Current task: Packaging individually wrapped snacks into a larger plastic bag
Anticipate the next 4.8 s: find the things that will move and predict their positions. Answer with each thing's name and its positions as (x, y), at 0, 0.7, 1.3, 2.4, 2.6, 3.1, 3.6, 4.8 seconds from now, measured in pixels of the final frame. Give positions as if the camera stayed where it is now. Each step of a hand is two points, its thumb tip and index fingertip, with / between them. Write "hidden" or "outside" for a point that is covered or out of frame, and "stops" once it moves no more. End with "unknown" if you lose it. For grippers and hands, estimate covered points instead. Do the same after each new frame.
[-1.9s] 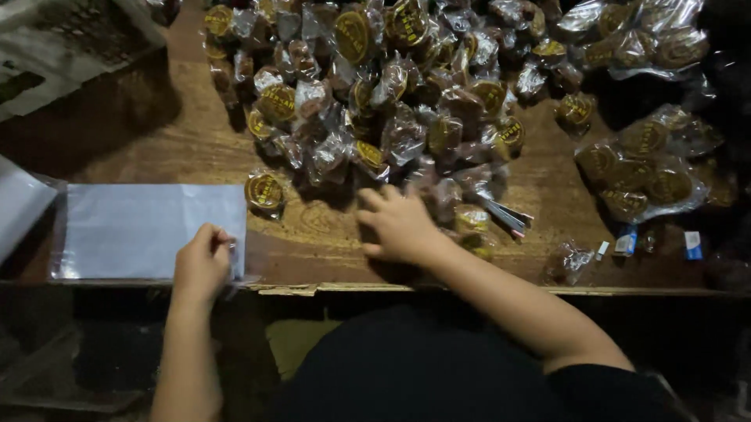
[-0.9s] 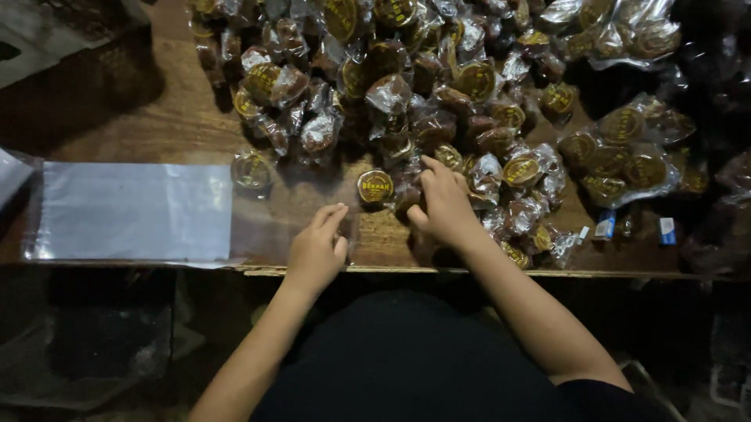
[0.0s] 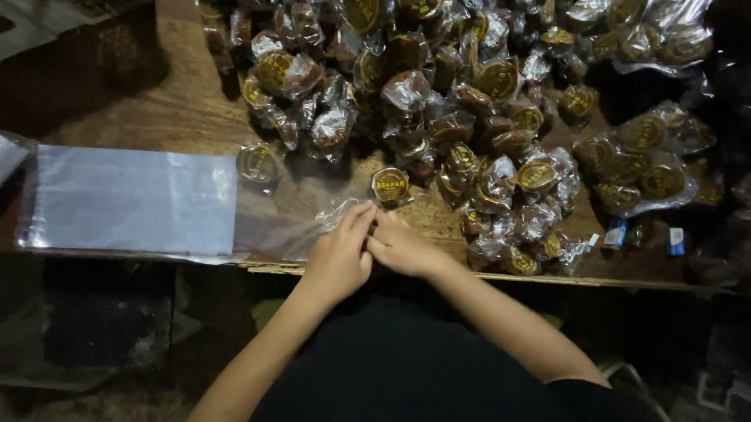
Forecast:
clear plastic bag: (293, 213) (299, 213) (302, 216) (303, 214) (310, 202) (311, 200) (309, 206) (308, 206)
wrapped round brown snack with gold label: (361, 225) hidden hidden hidden (292, 218) (296, 218) stops
wrapped round brown snack with gold label: (390, 185) (414, 169) (395, 237) (364, 215) (359, 212) (347, 205) (332, 198) (331, 199)
wrapped round brown snack with gold label: hidden hidden (456, 179) (456, 179) (456, 179) (449, 185) (433, 224) (428, 229)
left hand: (364, 256)/(375, 211) (361, 251)/(370, 208) (364, 252)/(377, 206) (366, 233)/(359, 190) (357, 218)/(359, 186) (361, 236)/(362, 183) (368, 244)/(369, 240) (346, 240)/(351, 236)
right hand: (364, 239)/(369, 240) (407, 175)/(430, 147) (398, 228)/(383, 219) (373, 227)/(367, 219) (382, 242)/(383, 234) (441, 199)/(465, 166) (425, 252)/(438, 194) (414, 251)/(431, 205)

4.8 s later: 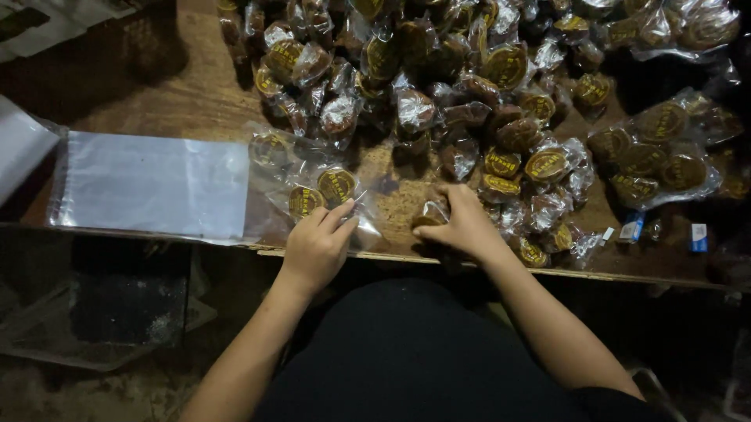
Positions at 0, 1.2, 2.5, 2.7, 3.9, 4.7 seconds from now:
clear plastic bag: (312, 190) (310, 184) (319, 187) (319, 187) (324, 196) (325, 197)
wrapped round brown snack with gold label: (305, 203) (305, 201) (306, 204) (309, 205) (324, 210) (318, 209)
wrapped round brown snack with gold label: (432, 217) (400, 214) (400, 214) (400, 214) (415, 226) (402, 251)
wrapped round brown snack with gold label: (459, 158) (435, 180) (363, 208) (298, 189) (193, 37) (193, 37)
wrapped round brown snack with gold label: hidden hidden (471, 154) (441, 138) (429, 169) (429, 169)
left hand: (349, 225)/(355, 221) (349, 225)/(359, 210) (375, 210)/(385, 200) (309, 185)/(305, 180) (413, 196)/(414, 180) (363, 223)/(361, 209)
right hand: (419, 239)/(437, 194) (439, 205)/(441, 176) (460, 168)/(472, 146) (432, 150)/(441, 135) (417, 228)/(414, 193) (401, 232)/(368, 214)

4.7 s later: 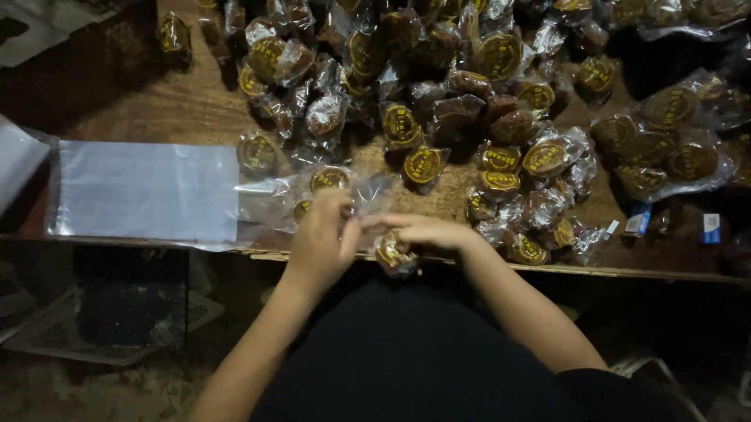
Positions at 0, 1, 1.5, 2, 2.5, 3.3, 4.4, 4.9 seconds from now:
clear plastic bag: (315, 199) (319, 203) (340, 206) (360, 210) (363, 208) (360, 211) (324, 190) (317, 189)
wrapped round brown snack with gold label: (306, 212) (314, 216) (299, 210) (307, 197) (313, 187) hidden (263, 198) (268, 200)
wrapped round brown snack with gold label: (330, 182) (334, 185) (327, 182) (351, 172) (342, 164) (333, 164) (278, 162) (277, 165)
wrapped round brown snack with gold label: (395, 251) (365, 218) (348, 210) (364, 214) (364, 203) (362, 220) hidden (311, 198)
wrapped round brown snack with gold label: (422, 165) (422, 165) (422, 165) (422, 165) (422, 165) (422, 165) (429, 173) (442, 150)
left hand: (355, 223)/(352, 210) (377, 248)/(391, 211) (405, 290)/(430, 245) (356, 202)/(347, 162) (363, 205)/(360, 169) (357, 201)/(354, 165) (330, 208)/(306, 159) (383, 203)/(383, 197)
right hand: (395, 231)/(362, 213) (369, 220)/(370, 200) (354, 210)/(364, 192) (358, 236)/(373, 195) (365, 221)/(374, 185) (369, 230)/(365, 195) (436, 192)/(435, 166) (437, 168)/(453, 145)

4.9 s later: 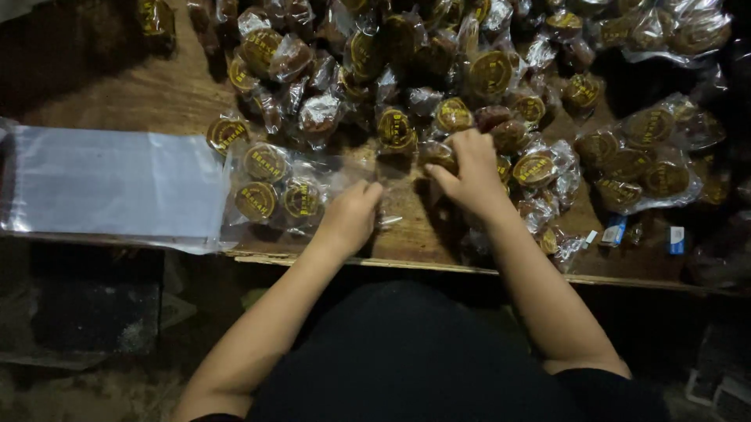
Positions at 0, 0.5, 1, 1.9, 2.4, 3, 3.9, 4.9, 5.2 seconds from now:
clear plastic bag: (307, 190) (301, 195) (319, 204) (334, 210) (336, 209) (343, 207) (344, 205) (326, 197) (340, 196)
wrapped round brown snack with gold label: (256, 200) (249, 201) (261, 201) hidden hidden hidden (280, 203) (277, 206) (289, 208)
wrapped round brown snack with gold label: (265, 163) (264, 165) (283, 169) (293, 163) (293, 164) (295, 164) (295, 166) stops
wrapped round brown snack with gold label: (302, 199) (298, 208) (304, 218) hidden hidden hidden (321, 193) (320, 195) (328, 192)
wrapped round brown snack with gold label: (437, 157) (413, 199) (338, 221) (347, 218) (353, 216) (359, 229) (365, 232) (360, 218) (358, 213)
wrapped round brown snack with gold label: (453, 116) (453, 116) (453, 116) (453, 116) (453, 116) (453, 116) hidden (423, 200) (408, 184)
left hand: (374, 207)/(375, 201) (365, 237)/(381, 209) (384, 258)/(408, 226) (317, 229)/(324, 175) (321, 229)/(326, 177) (344, 218)/(334, 177) (368, 224)/(366, 185) (382, 229)/(404, 180) (415, 242)/(425, 185)
right hand: (430, 174)/(447, 152) (416, 225)/(414, 196) (340, 221)/(342, 186) (342, 234)/(340, 188) (342, 227)/(341, 190) (360, 228)/(353, 199) (430, 128)/(422, 88) (399, 203)/(401, 179) (408, 186)/(408, 184)

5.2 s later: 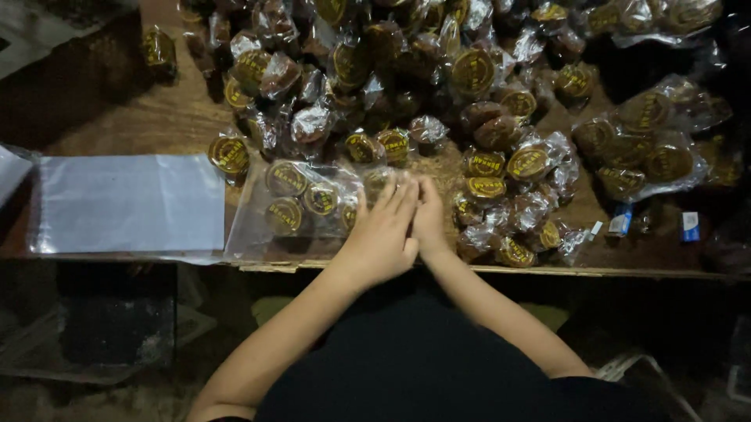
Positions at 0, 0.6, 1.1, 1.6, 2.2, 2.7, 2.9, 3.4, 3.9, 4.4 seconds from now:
clear plastic bag: (334, 202) (350, 202) (346, 205) (338, 204) (381, 271) (408, 209) (393, 238) (400, 251) (411, 241) (413, 228)
wrapped round brown snack with gold label: (351, 217) (369, 223) hidden hidden hidden hidden hidden hidden hidden hidden
wrapped round brown snack with gold label: (378, 183) (362, 183) (344, 183) (339, 181) hidden hidden hidden hidden hidden hidden
left hand: (409, 242)/(415, 185) (362, 253)/(359, 184) (368, 225)/(373, 187) (377, 245)/(367, 196) (373, 275)/(387, 269) (403, 225)/(382, 221) (385, 262)/(393, 236) (402, 278)/(392, 277) (377, 246)/(406, 249) (400, 245)/(407, 230)
right hand: (402, 188)/(402, 185) (375, 207)/(373, 202) (390, 240)/(379, 229) (406, 247)/(393, 239) (391, 269)/(398, 208) (425, 211)/(422, 206) (403, 267)/(389, 257) (401, 264)/(400, 260) (556, 228)/(552, 203) (522, 219)/(539, 210)

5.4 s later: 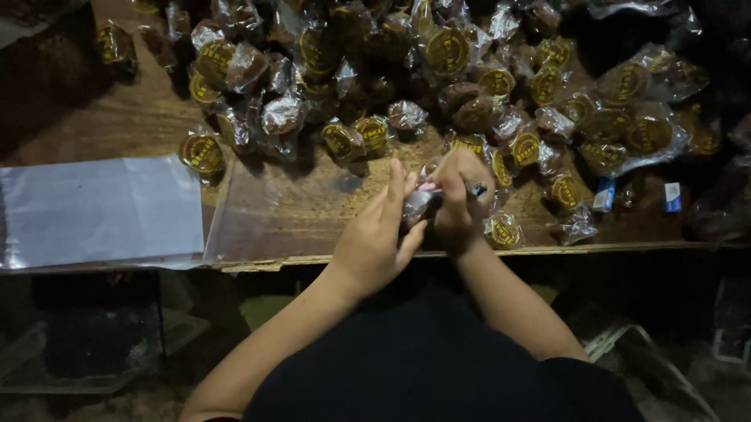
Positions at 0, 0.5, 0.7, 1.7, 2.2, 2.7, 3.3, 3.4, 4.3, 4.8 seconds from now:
clear plastic bag: (417, 205) (374, 182) (365, 193) hidden hidden hidden hidden hidden hidden hidden
clear plastic bag: (276, 213) (276, 213) (276, 213) (276, 213) (271, 212) (269, 212) (261, 212) (263, 215) (268, 203) (268, 190)
small metal and pink stapler: (446, 188) (431, 153) (433, 174) (420, 197) (420, 197) (411, 181) (403, 184) (403, 184) (403, 184) hidden
wrapped round brown snack with gold label: hidden hidden hidden (452, 208) (452, 208) (416, 191) (390, 231) (381, 236) (321, 216) (291, 201)
left hand: (421, 223)/(400, 166) (380, 201)/(353, 178) (358, 216)/(343, 185) (508, 281)/(516, 298) (323, 228)/(308, 217) (316, 218)/(311, 212) (316, 229)/(323, 199) (316, 234)/(323, 205) (349, 252)/(352, 194) (345, 245)/(342, 214)
right hand: (445, 171)/(440, 193) (424, 166)/(432, 153) (419, 181)/(426, 165) (231, 325)/(198, 325) (444, 219)/(443, 167) (445, 211)/(435, 176) (406, 231)/(408, 210) (385, 240)/(385, 211) (356, 216)/(347, 183) (364, 149)/(360, 108)

